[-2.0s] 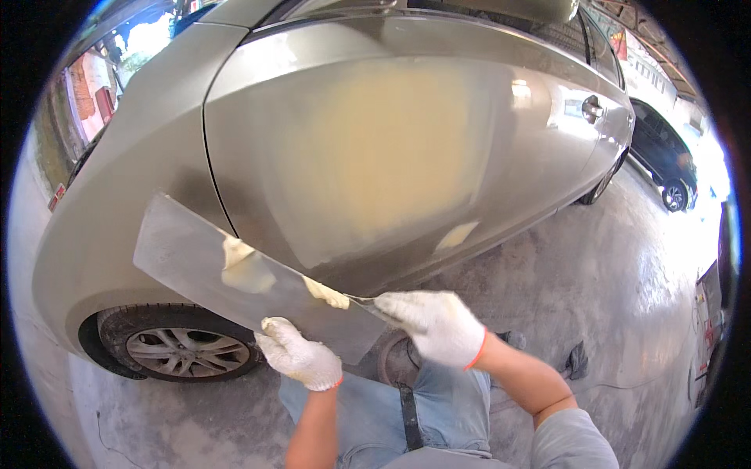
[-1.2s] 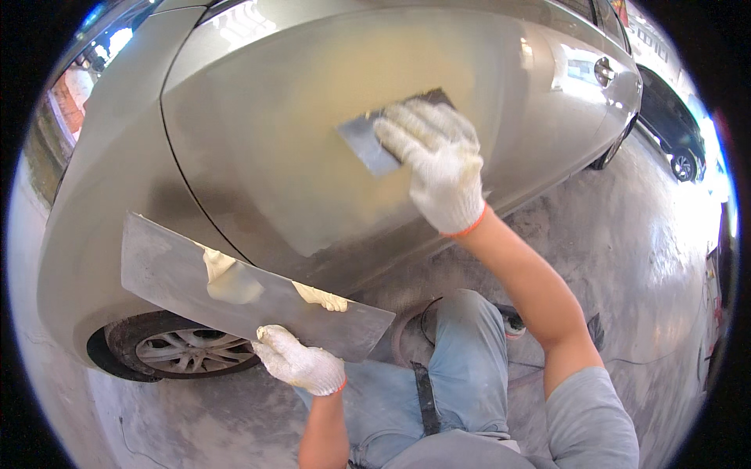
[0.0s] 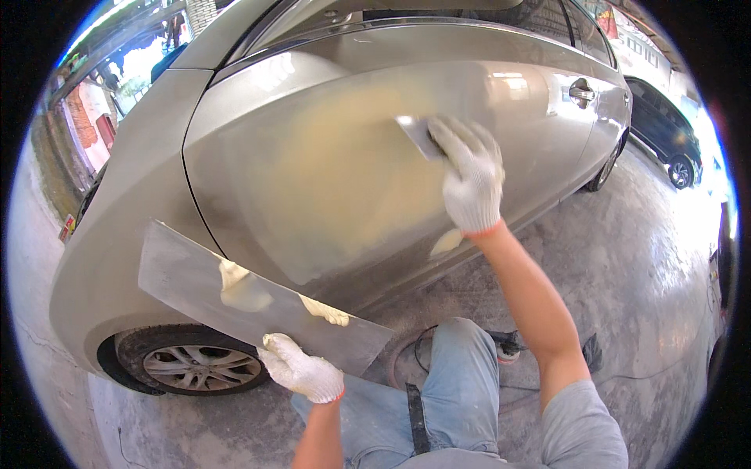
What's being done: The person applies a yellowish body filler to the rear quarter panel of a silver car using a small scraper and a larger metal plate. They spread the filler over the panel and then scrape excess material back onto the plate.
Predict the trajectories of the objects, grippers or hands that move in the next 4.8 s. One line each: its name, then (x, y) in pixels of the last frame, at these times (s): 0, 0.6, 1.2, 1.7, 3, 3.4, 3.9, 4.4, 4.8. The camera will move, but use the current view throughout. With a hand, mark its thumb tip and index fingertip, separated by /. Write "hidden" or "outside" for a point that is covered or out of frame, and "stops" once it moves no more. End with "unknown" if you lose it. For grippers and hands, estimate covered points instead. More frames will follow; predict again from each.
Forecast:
large rectangular metal plate: (256, 303) (259, 306) (263, 308) (256, 297) (325, 284) (170, 235) outside hidden hidden
small metal scraper: (427, 135) (397, 160) (396, 271) (440, 246) (374, 194) (289, 217) hidden hidden hidden
left hand: (264, 338)/(269, 326) (267, 340)/(272, 331) (272, 340)/(274, 333) (260, 327)/(274, 323) (352, 355)/(346, 344) (159, 339)/(177, 326) unknown
right hand: (455, 155)/(437, 125) (412, 179)/(395, 161) (407, 283)/(393, 266) (444, 263)/(442, 246) (397, 195)/(390, 177) (359, 333)/(291, 153) unknown

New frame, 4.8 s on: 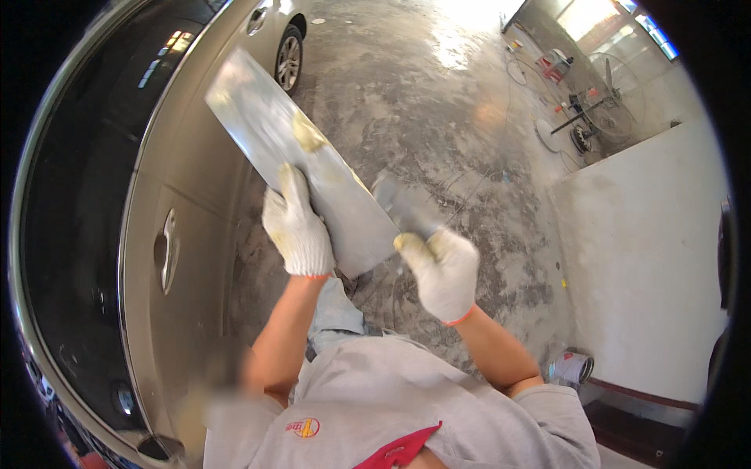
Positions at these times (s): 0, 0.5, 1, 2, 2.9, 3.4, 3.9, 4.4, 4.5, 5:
large rectangular metal plate: (305, 162) (319, 19) outside outside (258, 35) (247, 41) stops
small metal scraper: (407, 211) (414, 55) (417, 14) outside (296, 1) outside stops
left hand: (285, 166)/(303, 172) (309, 12)/(320, 24) outside outside (273, 38)/(273, 43) (261, 47)/(263, 52) stops
right hand: (401, 241)/(395, 224) (414, 62)/(413, 65) (424, 8)/(424, 7) outside (300, 0)/outside (276, 3)/outside (277, 1)/outside (276, 3)/outside (276, 7)/(271, 4) (281, 5)/(277, 1)

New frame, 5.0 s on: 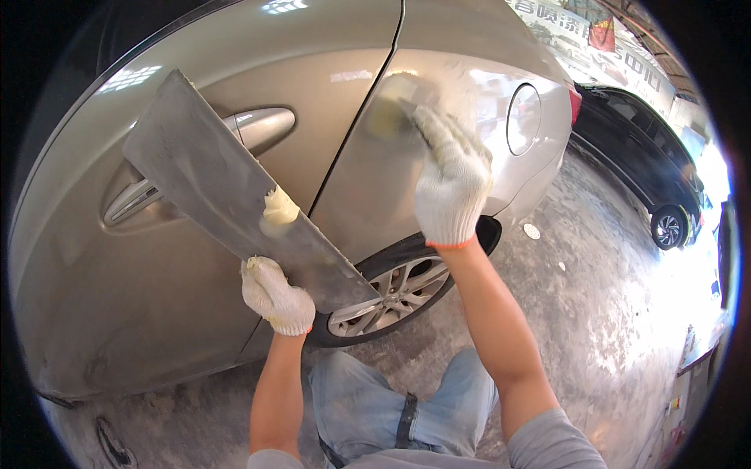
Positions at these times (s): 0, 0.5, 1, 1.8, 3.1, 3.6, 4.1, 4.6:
large rectangular metal plate: (244, 199) (239, 204) (245, 202) (243, 202) (241, 202) (264, 210) (222, 239) (219, 263)
small metal scraper: (425, 120) (411, 142) (424, 97) (429, 107) (406, 104) (412, 234) (455, 122) (427, 171)
left hand: (252, 260)/(271, 269) (255, 263)/(269, 272) (246, 259)/(269, 268) (249, 260)/(268, 273) (248, 261)/(268, 272) (269, 272)/(288, 276) (210, 282)/(222, 262) (219, 305)/(238, 296)
right hand: (434, 147)/(421, 116) (402, 161)/(388, 139) (431, 113)/(419, 86) (433, 130)/(422, 102) (413, 134)/(394, 106) (409, 251)/(407, 217) (465, 135)/(460, 107) (420, 188)/(408, 167)

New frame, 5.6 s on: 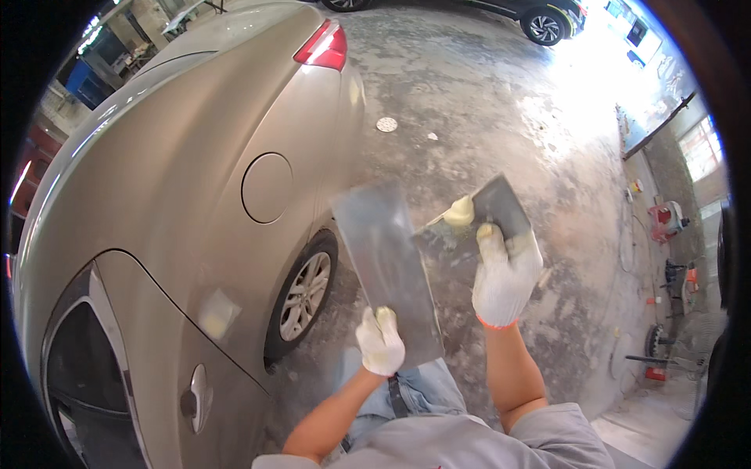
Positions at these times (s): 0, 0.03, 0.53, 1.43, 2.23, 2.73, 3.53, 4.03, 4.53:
large rectangular metal plate: (391, 272) (387, 269) (412, 140) (299, 1) (319, 123) (314, 137) stops
small metal scraper: (479, 225) (485, 225) (520, 218) outside (375, 78) (359, 79) (361, 93) (361, 83) (358, 96)
left hand: (384, 312)/(389, 320) (387, 307)/(391, 315) (409, 178)/(414, 188) (330, 17)/(340, 27) (335, 130)/(332, 139) (326, 145)/(323, 150) stops
right hand: (475, 227)/(472, 204) (480, 230)/(478, 205) (530, 213)/(524, 188) outside (379, 79)/(371, 73) (361, 92)/(356, 83) (362, 108)/(358, 103) (362, 95)/(358, 88) (359, 111)/(354, 105)

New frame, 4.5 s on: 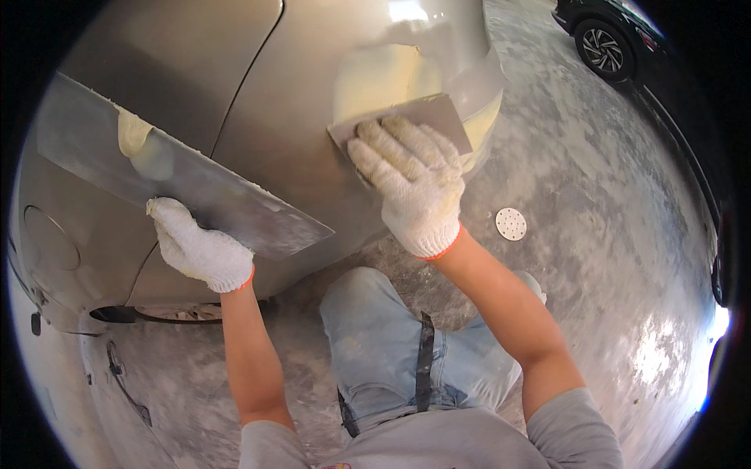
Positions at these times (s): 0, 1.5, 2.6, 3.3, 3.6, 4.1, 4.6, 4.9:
large rectangular metal plate: (170, 176) (169, 166) (185, 195) (186, 177) (183, 181) (187, 175) stops
small metal scraper: (399, 136) (420, 69) (409, 77) (407, 119) (381, 88) (415, 140) (389, 129) (421, 130)
left hand: (151, 202)/(182, 194) (148, 199)/(181, 196) (174, 236)/(205, 214) (179, 207)/(212, 210) (182, 213)/(212, 220) (179, 205)/(212, 212) (178, 208)/(209, 216) (177, 202)/(207, 206)
right hand: (376, 169)/(359, 148) (415, 98)/(402, 71) (405, 107)/(392, 71) (400, 147)/(388, 115) (369, 117)/(353, 85) (404, 162)/(391, 137) (374, 159)/(358, 135) (405, 157)/(396, 128)

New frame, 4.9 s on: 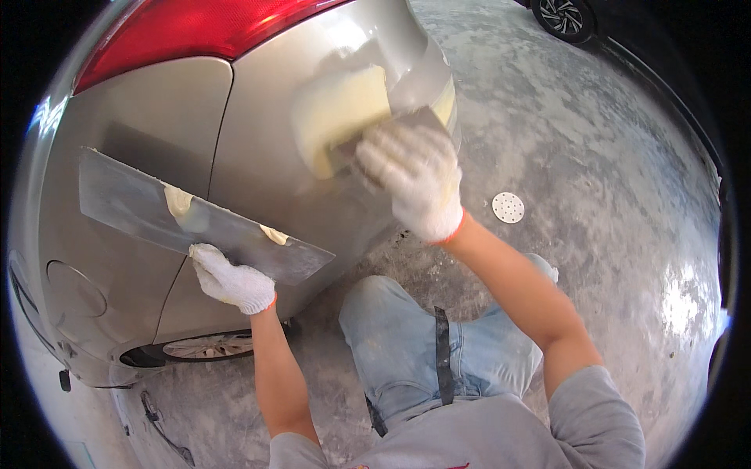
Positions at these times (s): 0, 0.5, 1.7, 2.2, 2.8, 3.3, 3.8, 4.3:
large rectangular metal plate: (197, 223) (195, 227) (202, 216) (200, 218) (300, 189) (503, 229) (470, 201) (361, 164)
small metal scraper: (387, 144) (371, 136) (399, 81) (416, 143) (449, 260) (532, 214) (513, 254) (470, 225)
left hand: (191, 247)/(219, 247) (191, 251)/(215, 245) (192, 244)/(216, 240) (189, 246)/(213, 240) (309, 242)/(330, 246) (471, 276)/(466, 277) (455, 238)/(462, 245) (409, 243)/(392, 249)
right hand: (379, 171)/(364, 148) (366, 162)/(344, 145) (411, 100)/(400, 82) (420, 170)/(398, 157) (466, 273)/(464, 249) (552, 215)/(555, 201) (514, 264)/(518, 240) (474, 247)/(467, 219)

